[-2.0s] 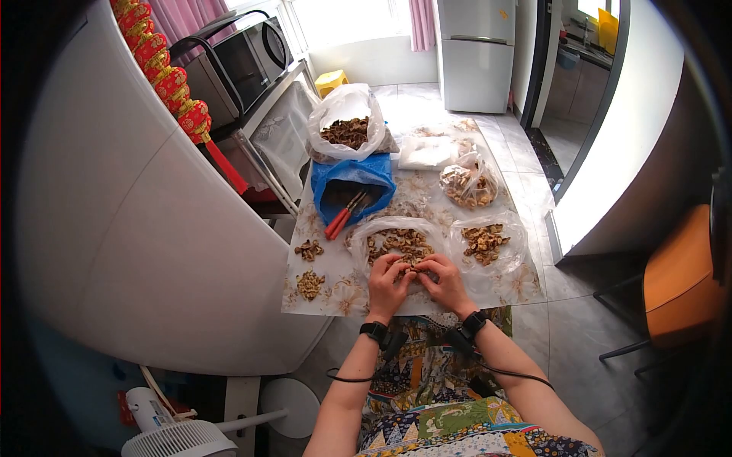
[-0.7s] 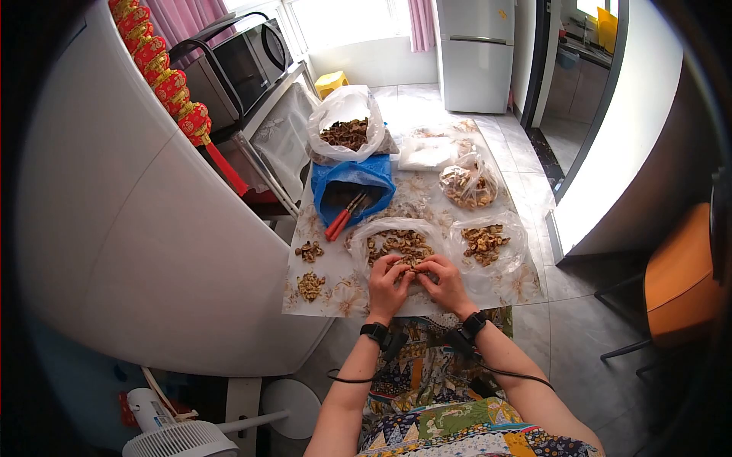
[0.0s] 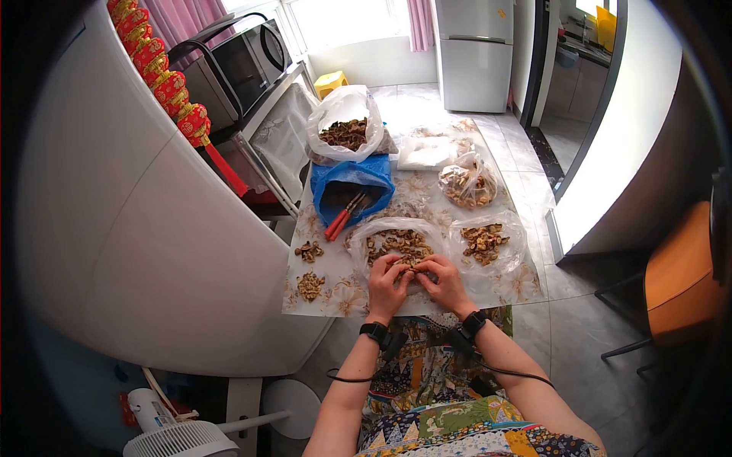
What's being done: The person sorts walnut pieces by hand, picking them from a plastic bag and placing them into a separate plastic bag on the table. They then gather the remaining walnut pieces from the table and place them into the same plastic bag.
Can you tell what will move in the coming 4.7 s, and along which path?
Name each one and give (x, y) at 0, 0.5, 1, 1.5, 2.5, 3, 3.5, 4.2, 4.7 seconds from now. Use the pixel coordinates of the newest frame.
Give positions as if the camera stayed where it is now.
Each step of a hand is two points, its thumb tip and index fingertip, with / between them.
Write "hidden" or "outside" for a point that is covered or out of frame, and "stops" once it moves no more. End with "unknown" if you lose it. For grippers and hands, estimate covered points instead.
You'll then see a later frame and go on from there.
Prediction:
walnut piece: (412, 268) (412, 269) (412, 269) (412, 270) (424, 265) (475, 246) hidden hidden hidden
left hand: (409, 273)/(407, 267) (409, 272)/(407, 266) (408, 271)/(405, 266) (402, 272)/(402, 269) (407, 274)/(404, 270) (404, 270)/(400, 267) (399, 268)/(396, 264) (408, 258)/(399, 242) (407, 263)/(407, 247)
right hand: (419, 276)/(418, 268) (419, 276)/(418, 268) (420, 276)/(419, 268) (420, 275)/(420, 268) (427, 269)/(430, 262) (474, 251)/(478, 243) (424, 267)/(421, 255) stops

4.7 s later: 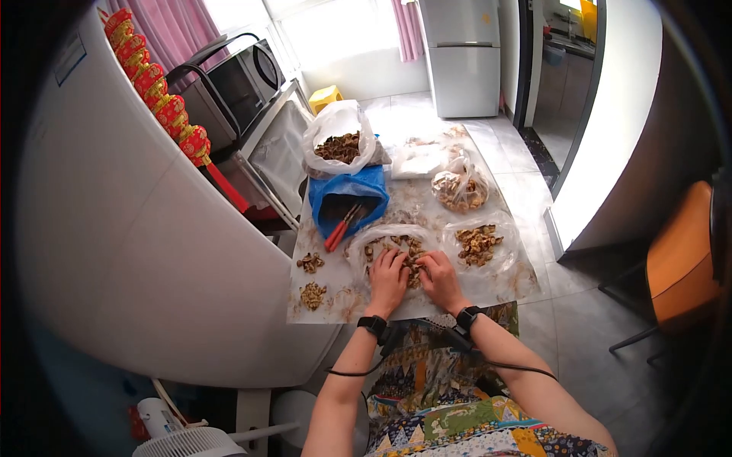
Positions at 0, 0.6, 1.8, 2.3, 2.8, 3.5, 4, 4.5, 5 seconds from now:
left hand: (404, 268)/(404, 253) (390, 269)/(390, 260) (406, 268)/(407, 262) (390, 267)/(391, 258) (402, 254)/(404, 246) (409, 267)/(408, 257) (392, 268)/(390, 260) (410, 275)/(409, 265) (408, 272)/(406, 268)

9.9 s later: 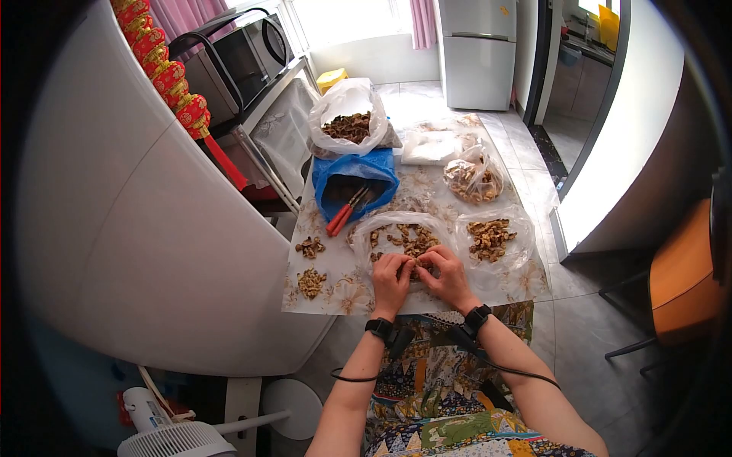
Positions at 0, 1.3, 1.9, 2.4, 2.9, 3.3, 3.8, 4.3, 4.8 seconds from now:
walnut piece: (415, 263) (418, 263) (416, 263) (421, 261) (475, 235) hidden hidden hidden hidden
left hand: (412, 260)/(408, 260) (412, 265)/(413, 261) (411, 263)/(412, 260) (405, 259)/(405, 251) (398, 259)/(396, 252) (378, 259)/(357, 247) (368, 235)/(357, 233) (375, 247)/(373, 238) (385, 262)/(392, 259)
right hand: (419, 270)/(422, 259) (422, 263)/(425, 261) (421, 265)/(424, 263) (422, 266)/(427, 261) (472, 242)/(477, 236) (421, 265)/(423, 257) (422, 268)/(425, 260) (423, 267)/(426, 261) (428, 268)/(426, 266)

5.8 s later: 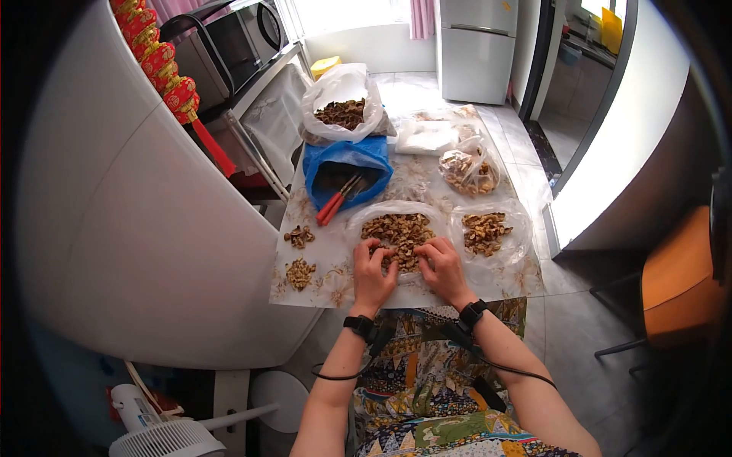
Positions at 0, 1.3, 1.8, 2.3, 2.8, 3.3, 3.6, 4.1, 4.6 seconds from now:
left hand: (393, 262)/(390, 255) (389, 249)/(393, 233) (392, 248)/(394, 241) (381, 248)/(380, 234) (387, 249)/(381, 229) (380, 248)/(377, 232) (384, 250)/(382, 237) (385, 250)/(385, 244) (385, 249)/(384, 245)

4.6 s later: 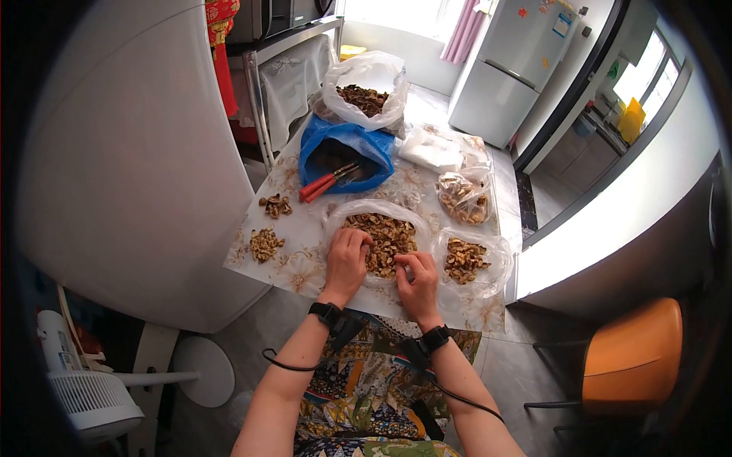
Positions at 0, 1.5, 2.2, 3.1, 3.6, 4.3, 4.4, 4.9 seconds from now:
left hand: (365, 246)/(366, 242) (363, 249)/(361, 214) (362, 246)/(361, 223) (381, 238)/(392, 221) (396, 229)/(404, 217) (368, 262)/(382, 243) (366, 261)/(378, 244) (371, 244)/(379, 231)

